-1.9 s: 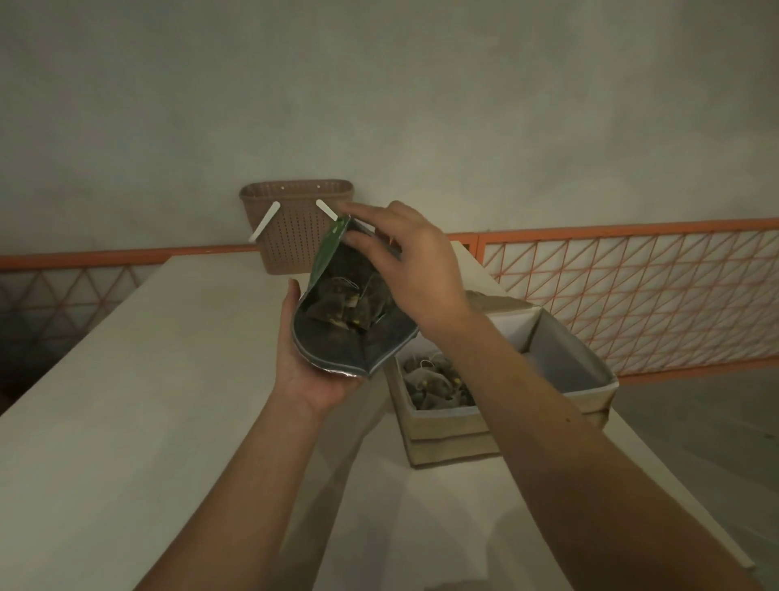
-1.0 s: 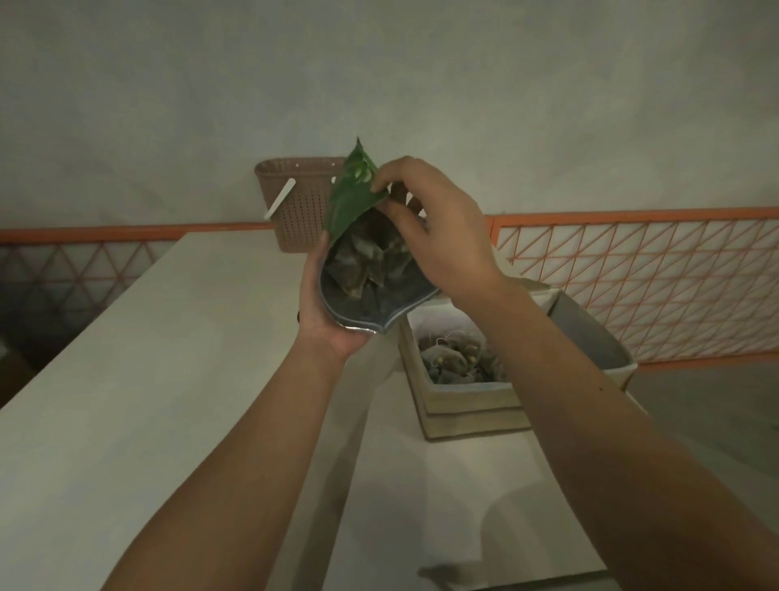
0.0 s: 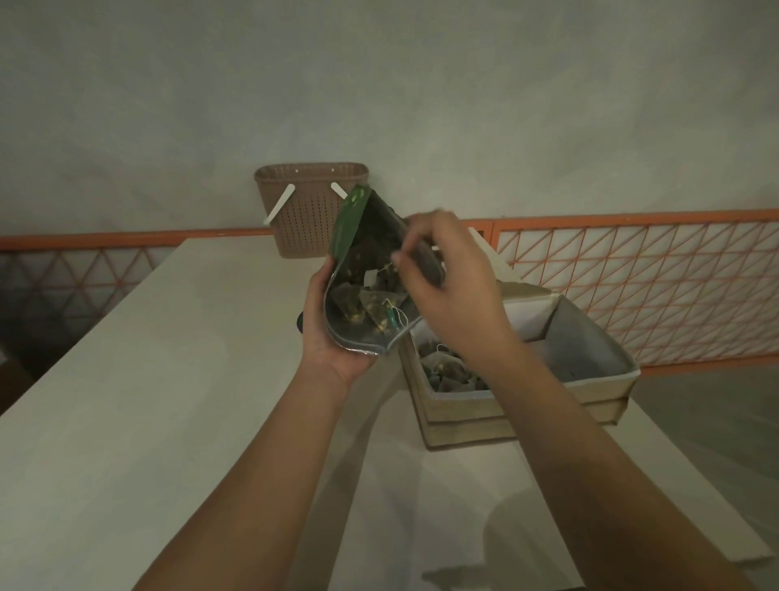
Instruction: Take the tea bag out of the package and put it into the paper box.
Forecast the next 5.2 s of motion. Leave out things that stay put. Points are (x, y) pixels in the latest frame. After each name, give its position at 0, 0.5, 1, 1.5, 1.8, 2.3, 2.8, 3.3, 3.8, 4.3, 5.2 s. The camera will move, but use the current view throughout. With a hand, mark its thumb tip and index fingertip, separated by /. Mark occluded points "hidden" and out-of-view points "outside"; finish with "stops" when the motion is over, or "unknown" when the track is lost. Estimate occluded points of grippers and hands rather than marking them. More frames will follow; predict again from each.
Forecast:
green foil tea pouch: (371, 271) (381, 275) (390, 276) (392, 272) (385, 261) (394, 248) (407, 255) (392, 260) (390, 269) (387, 270) (400, 260)
pyramid tea bag: (385, 310) (403, 290) (502, 323) (486, 368) hidden hidden hidden hidden hidden hidden hidden
pyramid tea bag: hidden hidden hidden hidden hidden (391, 300) (498, 238) (597, 263) hidden hidden hidden
pyramid tea bag: hidden hidden hidden hidden hidden hidden hidden (410, 263) (408, 272) (423, 255) (531, 361)
left hand: (342, 256)/(387, 256) (345, 262)/(389, 258) (348, 264)/(393, 255) (348, 261)/(393, 253) (350, 260)/(397, 258) (356, 261)/(395, 253) (372, 247)/(407, 245) (355, 252)/(388, 244) (353, 261)/(388, 252) (351, 265)/(383, 254) (366, 249)/(406, 232)
right hand: (398, 258)/(405, 247) (400, 309)/(412, 295) (481, 322)/(493, 312) (489, 304)/(489, 294) (393, 302)/(386, 288) (379, 292)/(383, 286) (522, 228)/(538, 231) (628, 250)/(651, 248) (492, 313)/(470, 302) (513, 225)/(506, 232) (539, 294)/(532, 294)

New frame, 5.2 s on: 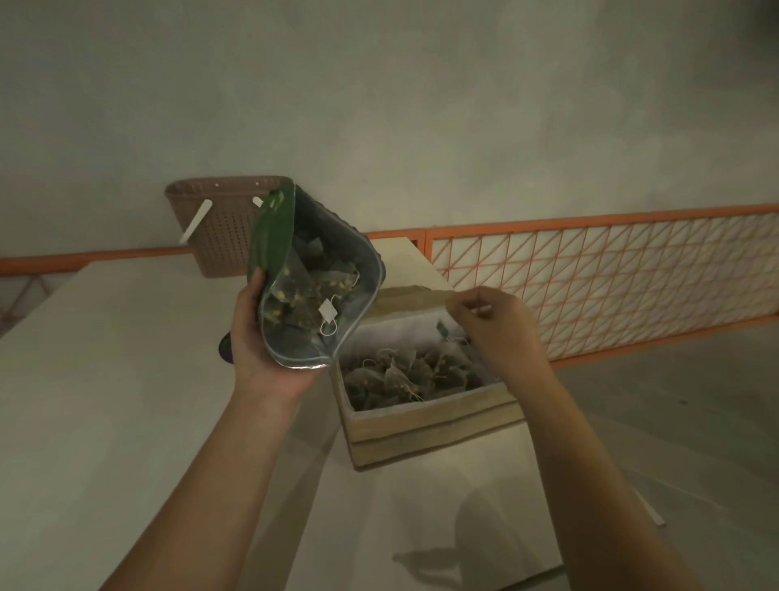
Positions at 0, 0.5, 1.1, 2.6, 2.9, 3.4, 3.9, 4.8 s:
green foil tea pouch: (313, 278) (313, 275) (316, 275) (310, 274) (308, 266) (327, 269) (325, 272) (311, 273)
pyramid tea bag: (331, 288) (340, 293) (444, 257) hidden hidden hidden hidden hidden
pyramid tea bag: hidden hidden (295, 288) (304, 282) (437, 244) (466, 350) hidden hidden
pyramid tea bag: hidden hidden hidden hidden (303, 314) (319, 315) (316, 318) (436, 273)
right hand: (454, 302)/(447, 303) (335, 298)/(348, 254) (446, 259)/(458, 268) (321, 294)/(326, 285) (437, 253)/(448, 262) (469, 330)/(464, 327) (425, 311)/(423, 312) (451, 271)/(448, 277)

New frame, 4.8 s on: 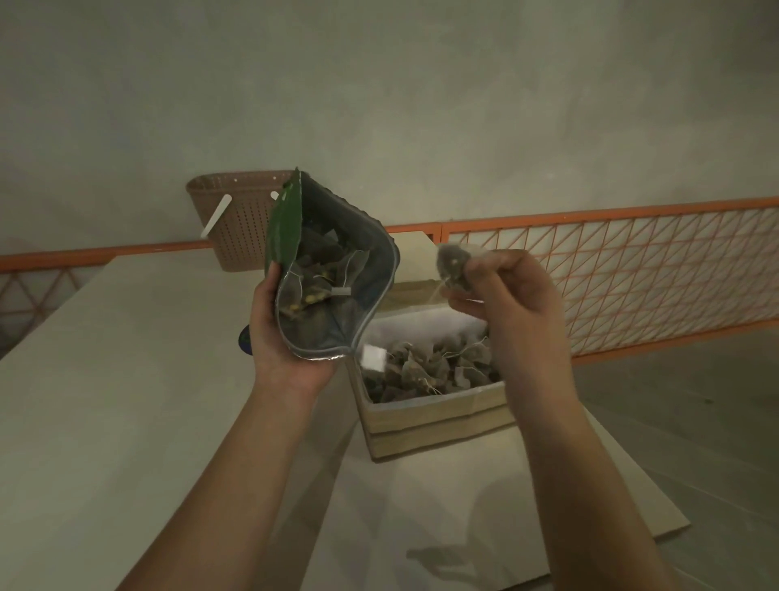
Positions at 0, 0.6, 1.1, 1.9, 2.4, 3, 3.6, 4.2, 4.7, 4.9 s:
green foil tea pouch: (330, 266) (341, 266) (349, 266) (320, 275) (294, 275) (296, 293) (303, 274) (334, 273) stops
pyramid tea bag: (456, 266) (505, 245) (478, 345) hidden hidden hidden hidden hidden hidden hidden
pyramid tea bag: hidden hidden hidden hidden hidden hidden (324, 336) (475, 279) (423, 355) hidden
left hand: (289, 265)/(335, 244) (302, 264)/(347, 242) (310, 260)/(355, 241) (291, 262)/(341, 245) (261, 246)/(322, 241) (265, 268)/(316, 257) (277, 258)/(333, 259) (297, 250)/(338, 248) (292, 251)/(332, 247) (291, 252)/(332, 248)
right hand: (472, 263)/(469, 269) (523, 241)/(527, 241) (471, 319)/(471, 331) (328, 196)/(313, 152) (308, 221)/(296, 179) (297, 245)/(282, 202) (300, 334)/(309, 322) (475, 272)/(486, 273) (412, 331)/(409, 328) (395, 355)/(400, 384)

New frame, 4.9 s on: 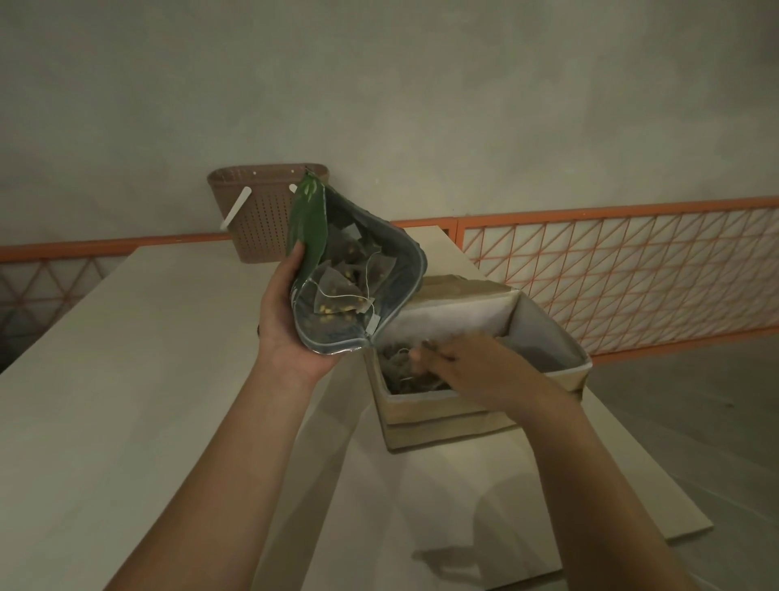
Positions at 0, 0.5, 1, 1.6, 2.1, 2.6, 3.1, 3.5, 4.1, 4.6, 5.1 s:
tangled pair of tea bags: (338, 294) (339, 299) (382, 288) (498, 262) (453, 357) hidden hidden hidden hidden hidden hidden
pyramid tea bag: hidden hidden hidden (372, 272) (373, 269) (376, 273) (424, 298) (450, 329) (442, 355) hidden hidden
pyramid tea bag: hidden hidden hidden (340, 295) (341, 290) (341, 295) (341, 297) (342, 296) (344, 296) (340, 301) (351, 322)
left hand: (315, 243)/(352, 240) (314, 251)/(359, 246) (313, 249)/(358, 245) (320, 252)/(357, 244) (318, 249)/(358, 239) (320, 249)/(359, 241) (322, 252)/(359, 244) (322, 251)/(357, 243) (324, 249)/(360, 240) (319, 257)/(365, 250) (313, 250)/(352, 247)
right hand: (414, 347)/(417, 376) (360, 316)/(367, 297) (407, 259)/(405, 252) (534, 218)/(519, 223) (469, 317)/(454, 315) (413, 289)/(424, 300) (492, 219)/(485, 233) (495, 261)/(485, 268) (453, 342)/(468, 359) (352, 287)/(353, 280) (343, 331)/(355, 329)

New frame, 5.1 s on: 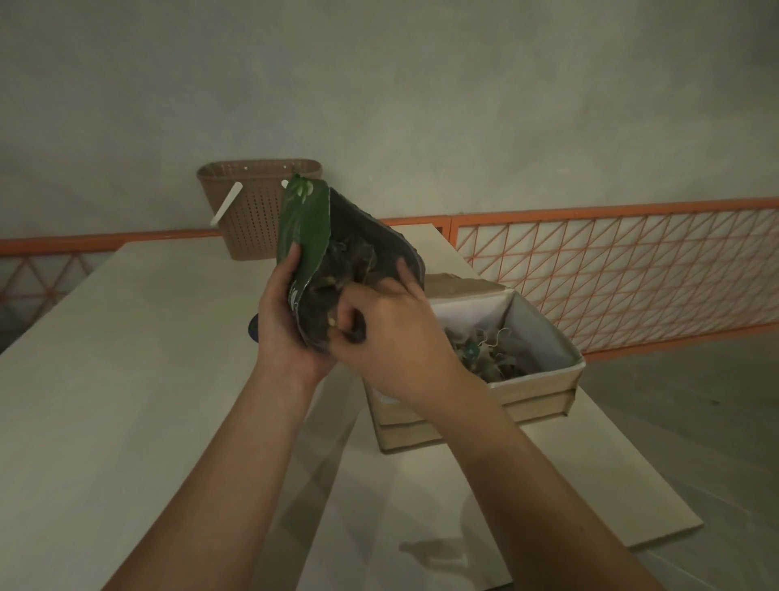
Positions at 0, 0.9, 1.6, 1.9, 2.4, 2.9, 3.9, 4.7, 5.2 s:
green foil tea pouch: (341, 258) (351, 266) (340, 262) (340, 254) (344, 259) (348, 260) (378, 252) (363, 254) (348, 259)
pyramid tea bag: (344, 322) (463, 296) hidden hidden hidden hidden hidden hidden hidden
pyramid tea bag: hidden (334, 276) (340, 280) (342, 300) (358, 310) (349, 301) (495, 357) hidden hidden
pyramid tea bag: hidden hidden hidden hidden hidden (369, 273) (397, 266) (382, 267) (474, 347)
pyramid tea bag: hidden hidden hidden hidden (325, 279) (320, 274) (352, 268) (337, 271) (321, 276)
left hand: (305, 248)/(345, 244) (312, 245)/(350, 236) (299, 236)/(359, 230) (304, 238)/(355, 230) (314, 238)/(360, 231) (306, 243)/(353, 240) (346, 240)/(378, 232) (331, 243)/(366, 236) (312, 249)/(346, 238)
right hand: (336, 331)/(348, 328) (464, 291)/(468, 276) (367, 206)/(367, 203) (367, 220)/(365, 210) (374, 220)/(373, 211) (342, 317)/(368, 282) (495, 331)/(502, 327) (413, 291)/(413, 280) (505, 221)/(495, 224)

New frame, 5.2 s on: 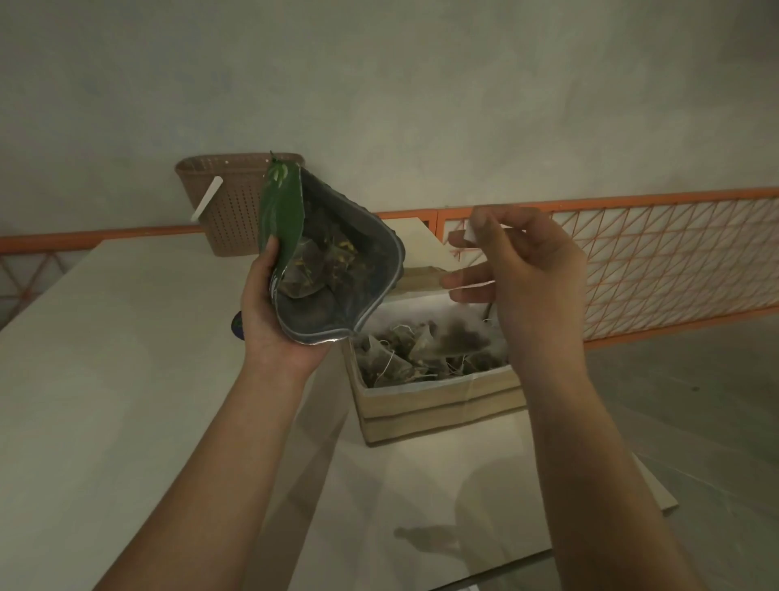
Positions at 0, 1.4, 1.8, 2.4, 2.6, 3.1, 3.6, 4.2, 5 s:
green foil tea pouch: (329, 252) (315, 248) (312, 247) (323, 252) (318, 250) (320, 255) (318, 256) (312, 255) (310, 251)
pyramid tea bag: (453, 338) (489, 352) (489, 352) hidden hidden hidden hidden hidden hidden
pyramid tea bag: (302, 271) (296, 287) (302, 304) (434, 247) (439, 302) hidden hidden hidden hidden
pyramid tea bag: hidden hidden hidden (321, 245) (318, 246) (320, 251) (324, 246) (446, 310) (401, 340)
left hand: (291, 243)/(327, 232) (281, 244)/(325, 230) (274, 245)/(325, 234) (283, 238)/(322, 226) (281, 239)/(322, 226) (280, 243)/(317, 230) (280, 243)/(319, 230) (280, 245)/(319, 234) (274, 242)/(314, 231)
right hand: (482, 211)/(473, 214) (301, 272)/(313, 245) (299, 310)/(312, 305) (438, 237)/(456, 238) (430, 292)/(439, 267) (370, 321)/(380, 312) (395, 265)/(399, 265) (459, 181)/(453, 194) (387, 331)/(383, 333)

